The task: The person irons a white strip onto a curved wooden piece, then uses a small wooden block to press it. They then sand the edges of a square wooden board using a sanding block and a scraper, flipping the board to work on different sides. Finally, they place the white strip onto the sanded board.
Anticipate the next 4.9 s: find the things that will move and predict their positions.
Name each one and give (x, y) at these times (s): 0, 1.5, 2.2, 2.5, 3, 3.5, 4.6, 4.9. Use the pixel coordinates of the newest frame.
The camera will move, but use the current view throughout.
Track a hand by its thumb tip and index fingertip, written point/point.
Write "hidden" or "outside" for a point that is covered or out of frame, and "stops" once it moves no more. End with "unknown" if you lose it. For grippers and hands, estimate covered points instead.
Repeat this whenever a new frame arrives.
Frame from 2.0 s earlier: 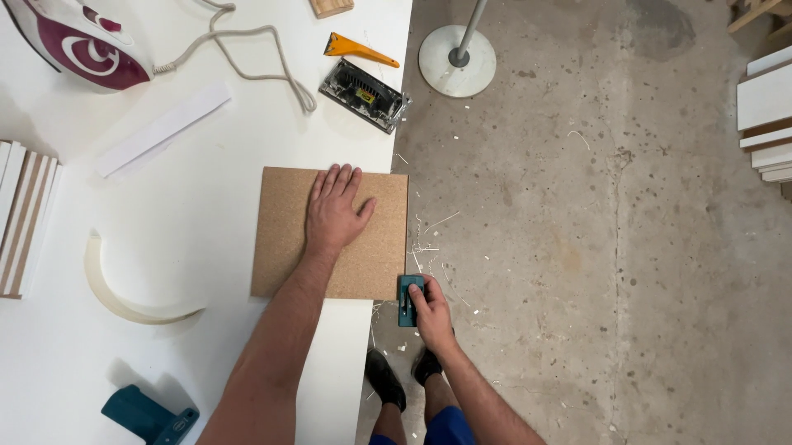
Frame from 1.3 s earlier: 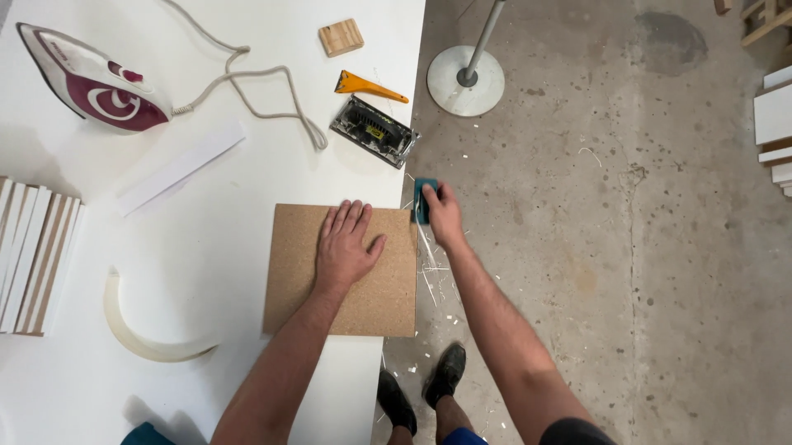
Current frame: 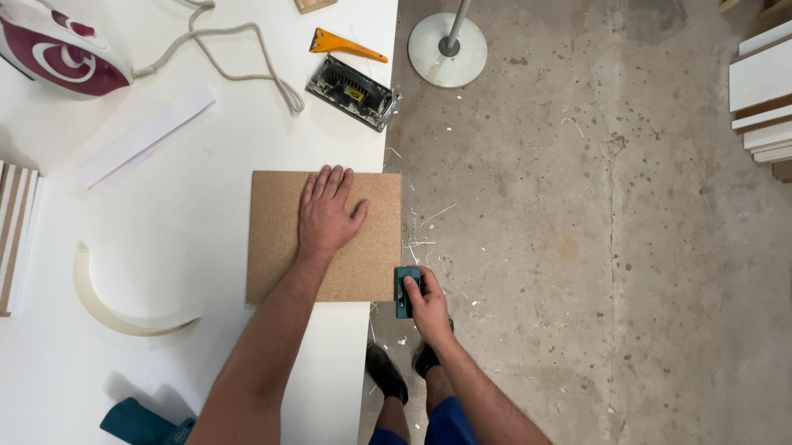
small teal rectangular edge trimmer: (408, 292) (302, 132) stops
black-handled sanding block: (353, 93) (353, 87) (417, 308) (405, 197) (404, 190) (402, 221) (410, 215) (409, 289)
right hand: (407, 280)/(409, 270) (325, 93)/(328, 68) (424, 300)/(426, 293) (414, 182)/(416, 181) (409, 174)/(413, 174) (401, 207)/(410, 212) (415, 201)/(418, 201) (412, 278)/(414, 277)

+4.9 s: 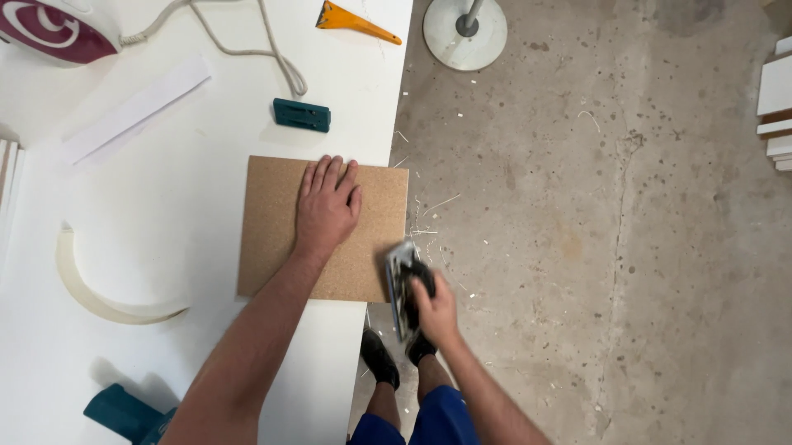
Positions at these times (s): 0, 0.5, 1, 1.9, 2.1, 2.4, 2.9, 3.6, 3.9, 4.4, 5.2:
black-handled sanding block: (407, 290) (406, 230) (399, 146) (362, 92) stops
orange scraper: (354, 22) (354, 22) (354, 22) (420, 181) (408, 329) (390, 345) (389, 328) (400, 252) (403, 222) (448, 225) (504, 323)
left hand: (358, 187)/(356, 165) (359, 189)/(357, 167) (356, 188)/(354, 165) (355, 189)/(351, 161) (356, 192)/(351, 163) (356, 193)/(351, 165) (355, 192)/(350, 165) (356, 191)/(354, 168) (358, 190)/(355, 167) (357, 193)/(354, 169) (491, 225)/(487, 226)
right hand: (412, 281)/(414, 279) (411, 217)/(419, 222) (402, 132)/(415, 130) (423, 184)/(420, 200) (410, 327)/(404, 335) (392, 338)/(390, 351) (392, 317)/(388, 328) (400, 241)/(392, 247) (404, 212)/(397, 219) (451, 228)/(439, 227) (501, 318)/(496, 325)

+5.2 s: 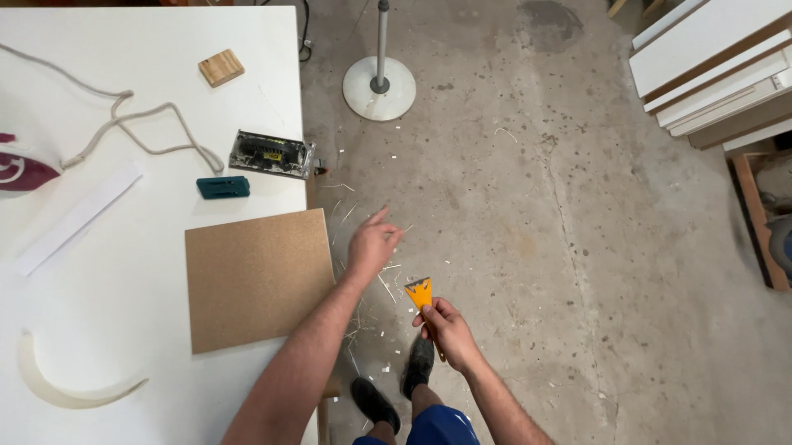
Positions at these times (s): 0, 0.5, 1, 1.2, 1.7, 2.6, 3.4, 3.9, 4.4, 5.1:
black-handled sanding block: (272, 153) (272, 153) (272, 153) (272, 153) (272, 153) (277, 127) (354, 325) (344, 321) (337, 309) (318, 245)
orange scraper: (426, 309) (340, 361) (336, 332) (333, 291) (331, 207) (252, 172) stops
left hand: (400, 232)/(399, 234) (281, 244)/(256, 222) (284, 243)/(260, 222) (285, 243)/(261, 222) (286, 243)/(262, 222) (285, 243)/(260, 221) (286, 242)/(259, 219) (282, 240)/(255, 216) (284, 240)/(259, 219) (281, 240)/(260, 222)
right hand: (425, 306)/(423, 314) (339, 349)/(338, 356) (334, 324)/(330, 327) (332, 283)/(328, 287) (323, 209)/(328, 209) (287, 133)/(289, 121) (357, 321)/(359, 308) (347, 315)/(349, 304) (339, 306)/(345, 301) (317, 234)/(328, 234)

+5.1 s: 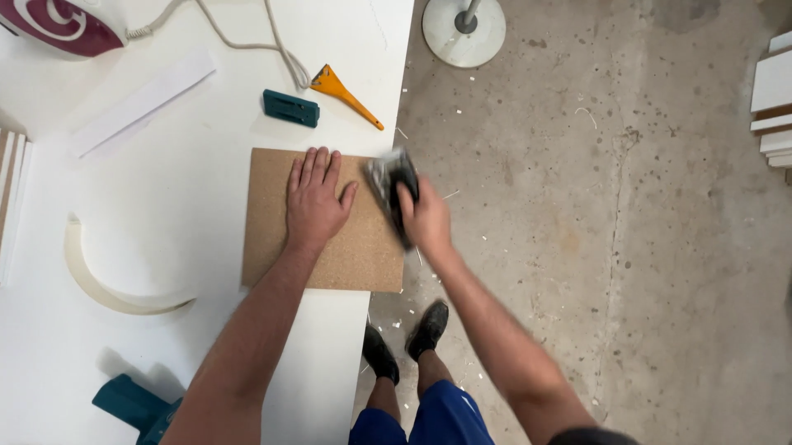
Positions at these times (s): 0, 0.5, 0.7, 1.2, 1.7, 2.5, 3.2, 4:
black-handled sanding block: (396, 198) (395, 238) (396, 216) (408, 179) (414, 178) (401, 176) (398, 283) (382, 25)
right hand: (400, 187)/(409, 188) (398, 230)/(407, 227) (395, 210)/(407, 212) (415, 163)/(420, 170) (421, 161)/(420, 163) (407, 159)/(416, 163) (396, 285)/(407, 275) (383, 16)/outside

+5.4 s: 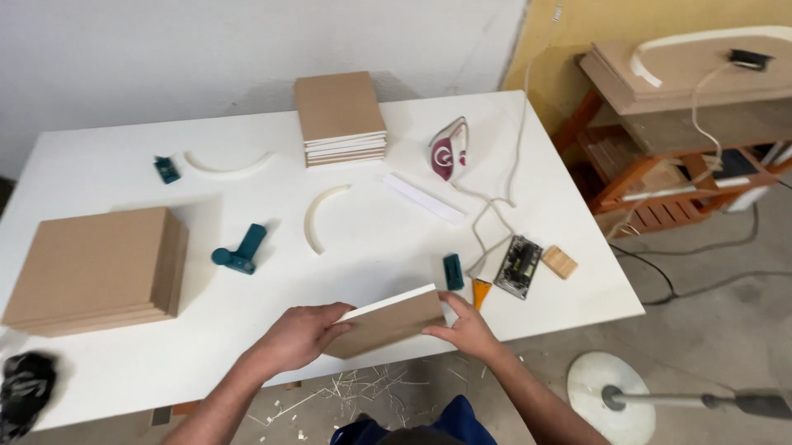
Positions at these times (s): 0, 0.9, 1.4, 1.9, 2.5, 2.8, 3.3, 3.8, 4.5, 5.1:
square brown wooden board: (386, 323) (398, 388) (415, 384) (414, 409) (388, 348) (359, 323) (386, 308) (385, 317) stops
black-handled sanding block: (519, 266) (519, 266) (519, 266) (519, 266) (519, 266) (522, 269) (530, 377) outside (418, 377) (394, 375)
left hand: (349, 325)/(351, 319) (391, 403)/(348, 369) (325, 423)/(323, 416) (386, 372)/(383, 370) (339, 315)/(332, 344) (388, 272)/(348, 281) (433, 301)/(409, 282) (429, 328)/(430, 302) (419, 338)/(435, 315) (421, 324)/(436, 314)
right hand: (425, 330)/(433, 293) (429, 353)/(454, 336) (452, 338)/(440, 327) (451, 361)/(442, 346) (486, 331)/(446, 350) (522, 262)/(544, 266) (548, 375)/(540, 379) outside (430, 382)/(431, 384) (403, 372)/(402, 384)

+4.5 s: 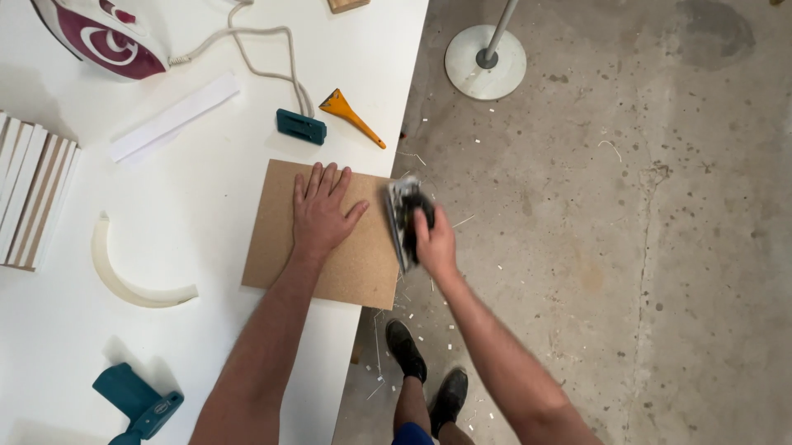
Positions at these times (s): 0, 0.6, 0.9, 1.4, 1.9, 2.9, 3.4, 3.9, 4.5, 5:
square brown wooden board: (324, 235) (328, 233) (326, 235) (328, 233) (327, 233) (329, 234) (325, 230) (323, 226) (289, 199) (426, 305)
black-handled sanding block: (408, 222) (396, 250) (402, 200) (400, 273) (401, 306) (404, 211) (507, 297) (425, 93) (376, 6) (376, 6)
left hand: (367, 204)/(349, 171) (352, 194)/(348, 171) (351, 195)/(348, 173) (352, 192)/(349, 171) (351, 192)/(348, 170) (353, 193)/(349, 170) (361, 210)/(358, 194) (399, 253)/(404, 216) (325, 281)/(305, 242) (503, 318)/(403, 329)
right hand: (420, 212)/(421, 212) (398, 238)/(409, 244) (404, 186)/(417, 192) (405, 263)/(409, 263) (407, 297)/(406, 295) (405, 201)/(419, 205) (506, 293)/(520, 288) (430, 89)/(432, 73) (336, 105)/(306, 89) (412, 249)/(398, 246)

